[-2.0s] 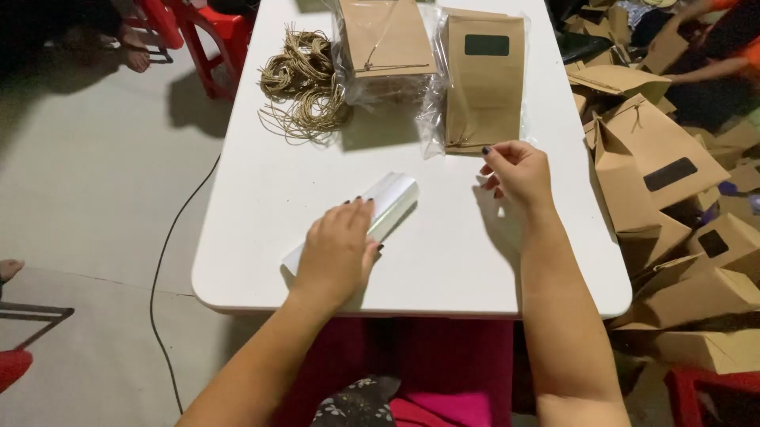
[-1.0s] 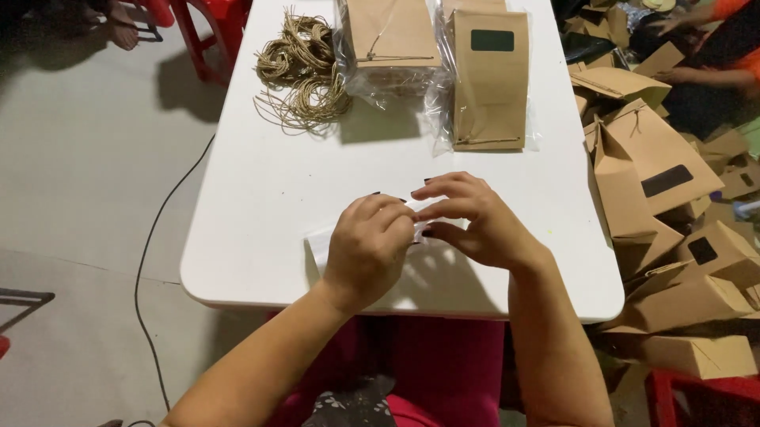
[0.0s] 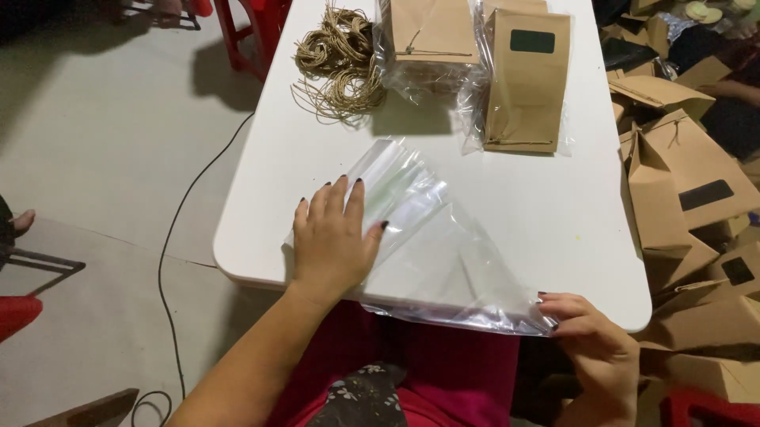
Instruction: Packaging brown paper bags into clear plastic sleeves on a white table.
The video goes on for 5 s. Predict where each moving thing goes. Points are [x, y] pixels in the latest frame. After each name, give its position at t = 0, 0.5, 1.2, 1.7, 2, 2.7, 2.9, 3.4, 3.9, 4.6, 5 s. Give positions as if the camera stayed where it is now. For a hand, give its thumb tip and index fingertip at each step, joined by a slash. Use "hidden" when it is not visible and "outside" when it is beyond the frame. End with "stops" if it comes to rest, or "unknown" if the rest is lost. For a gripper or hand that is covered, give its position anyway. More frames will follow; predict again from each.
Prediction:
stack of clear plastic sleeves: [356, 204] [335, 195] [318, 196] [296, 190] [301, 195] stops
single clear plastic sleeve: [454, 270] [483, 282] [467, 283] [467, 282] [467, 282] [484, 269] [492, 243] [499, 240] [497, 228] [517, 231] [498, 227]
left hand: [380, 226]/[357, 183] [341, 210]/[331, 165] [314, 207]/[301, 188] [238, 187]/[236, 195] [237, 187]/[217, 160] [432, 227]/[425, 228] [415, 182]/[434, 166] [424, 161]/[427, 167] [433, 155]/[431, 163] [471, 204]/[464, 209] [455, 180]/[454, 184]
right hand: [557, 337]/[551, 336] [624, 376]/[633, 359] [595, 337]/[601, 335] [593, 331]/[598, 330] [593, 334]/[600, 331] [594, 323]/[590, 319] [601, 279]/[602, 280] [594, 172]/[594, 170] [499, 279]/[510, 239] [464, 233]/[482, 221] [516, 235]/[530, 226]

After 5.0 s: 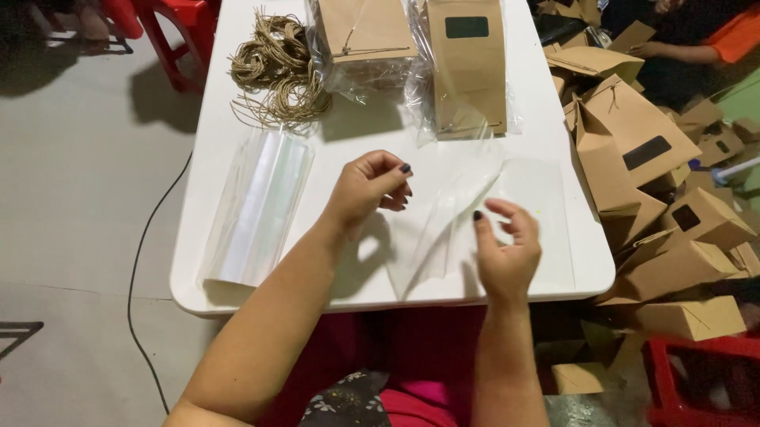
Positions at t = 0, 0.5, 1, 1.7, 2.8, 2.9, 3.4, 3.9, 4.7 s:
single clear plastic sleeve: [457, 211] [451, 221] [440, 225] [395, 218] [448, 225] [466, 225] [474, 226] [466, 220] [417, 227]
brown paper bag with window: [577, 377] [577, 377] [577, 377] [577, 377] [577, 377] [577, 377] [577, 377] [597, 371] [517, 305]
left hand: [408, 171]/[408, 175] [369, 163]/[358, 127] [409, 235]/[418, 204] [435, 372]/[443, 271] [507, 309]/[505, 306] [507, 302]/[506, 304] [509, 285]/[502, 290] [498, 277]/[498, 284] [440, 344]/[462, 323]
right hand: [476, 216]/[489, 205] [524, 239]/[551, 219] [514, 249]/[524, 236] [457, 315]/[450, 308] [503, 313]/[493, 313] [513, 323]/[501, 319] [576, 417]/[574, 368] [609, 405]/[604, 354] [594, 251]/[570, 227]

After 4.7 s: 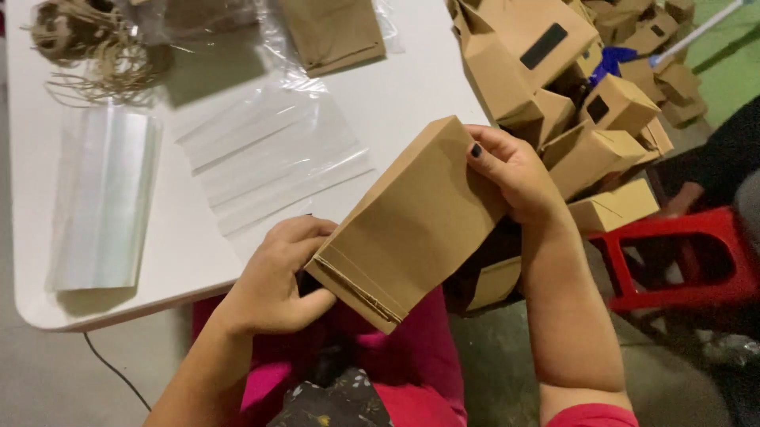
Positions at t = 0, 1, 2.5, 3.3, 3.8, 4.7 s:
single clear plastic sleeve: [271, 166] [254, 175] [253, 190] [248, 187] [236, 183] [229, 171]
brown paper bag with window: [410, 225] [384, 191] [389, 175] [389, 175] [389, 175] [414, 191]
left hand: [327, 284]/[348, 257] [330, 279]/[328, 254] [298, 321]/[287, 318] [291, 289]/[292, 284] [273, 244]/[275, 239] [247, 223]/[265, 203]
right hand: [469, 149]/[452, 132] [414, 250]/[425, 212] [330, 273]/[334, 276] [317, 286]/[325, 287] [420, 262]/[396, 263] [452, 258]/[472, 270]

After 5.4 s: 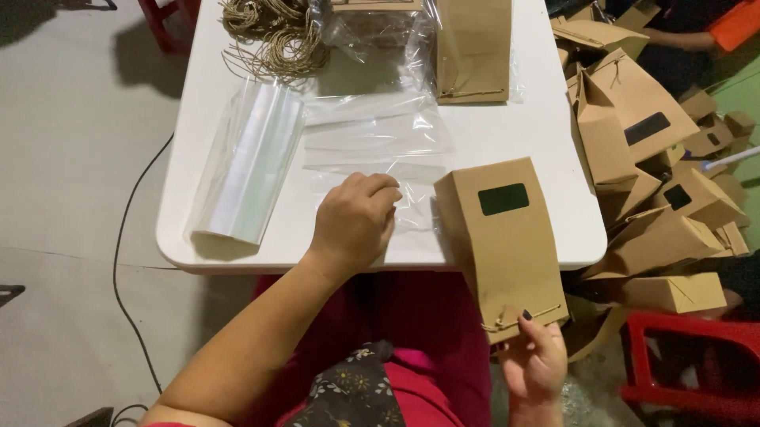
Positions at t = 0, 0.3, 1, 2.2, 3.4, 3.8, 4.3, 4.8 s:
single clear plastic sleeve: [375, 160] [374, 161] [380, 151] [390, 144] [395, 146] [397, 145] [406, 141] [408, 144]
brown paper bag with window: [508, 247] [484, 259] [471, 270] [431, 268] stops
left hand: [385, 206]/[397, 197] [381, 215]/[392, 177] [396, 277]/[423, 200] [374, 192]/[374, 179] [361, 168]/[363, 168] [380, 172]/[378, 174] [378, 151]/[372, 151] [362, 171]/[353, 158]
right hand: [519, 318]/[521, 310] [502, 336]/[510, 300] [505, 337]/[508, 295] [442, 218]/[458, 174] [440, 219]/[457, 184] [441, 218]/[459, 184] stops

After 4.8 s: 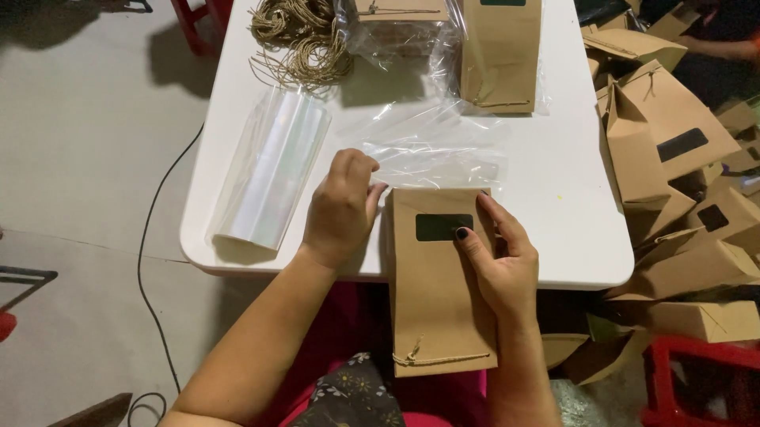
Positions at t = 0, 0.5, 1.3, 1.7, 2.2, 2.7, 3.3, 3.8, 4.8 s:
single clear plastic sleeve: [427, 157] [422, 160] [439, 170] [444, 180] [452, 180] [458, 177] [449, 177] [417, 166] [425, 185]
brown paper bag with window: [443, 280] [442, 280] [438, 282] [439, 279] [439, 260] [446, 262] [456, 264] [464, 298] [431, 326]
left hand: [380, 182]/[372, 169] [382, 225]/[375, 218] [417, 259]/[400, 218] [415, 262]/[394, 214] [411, 226]/[399, 205] [381, 191]/[378, 171] [425, 243]/[421, 230] [408, 218]/[414, 186] [432, 202]/[407, 163]
right hand: [459, 233]/[483, 197] [463, 235]/[486, 204] [468, 283]/[488, 232] [468, 279]/[501, 231] [465, 264]/[493, 233] [486, 257]/[504, 237] [497, 255]/[511, 234] [500, 266]/[492, 235] [463, 302]/[471, 255]

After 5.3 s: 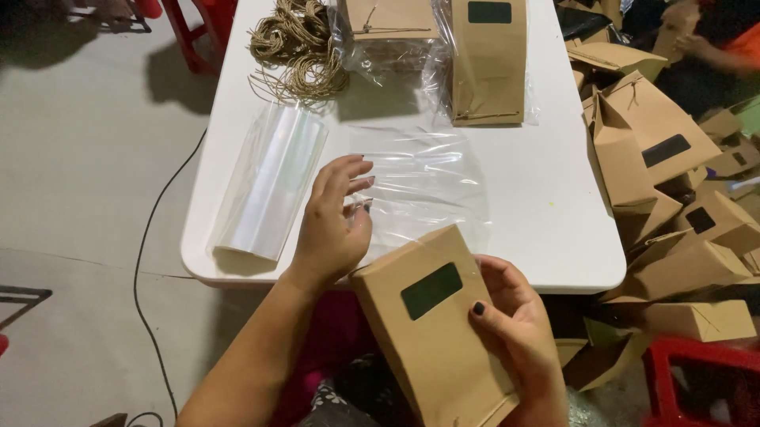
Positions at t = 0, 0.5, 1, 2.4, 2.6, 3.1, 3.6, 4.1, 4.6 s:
single clear plastic sleeve: [418, 192] [418, 187] [420, 188] [435, 186] [433, 188] [444, 181] [431, 191] [433, 205] [428, 213]
brown paper bag with window: [442, 332] [452, 313] [445, 307] [435, 281] [431, 280] [442, 225] [432, 221] [441, 225] [443, 247]
left hand: [357, 209]/[372, 170] [352, 239]/[370, 223] [376, 249]/[383, 239] [365, 220]/[366, 205] [404, 228]/[391, 198] [434, 224]/[410, 183] [416, 214]/[385, 174] [428, 256]/[400, 202] [391, 287]/[375, 228]
right hand: [476, 306]/[472, 261] [492, 288]/[496, 254] [488, 278]/[501, 239] [476, 293]/[488, 250] [471, 295]/[484, 255] [482, 245]/[521, 202] [471, 253]/[476, 248] [484, 259]/[490, 258] [493, 276]/[493, 277]

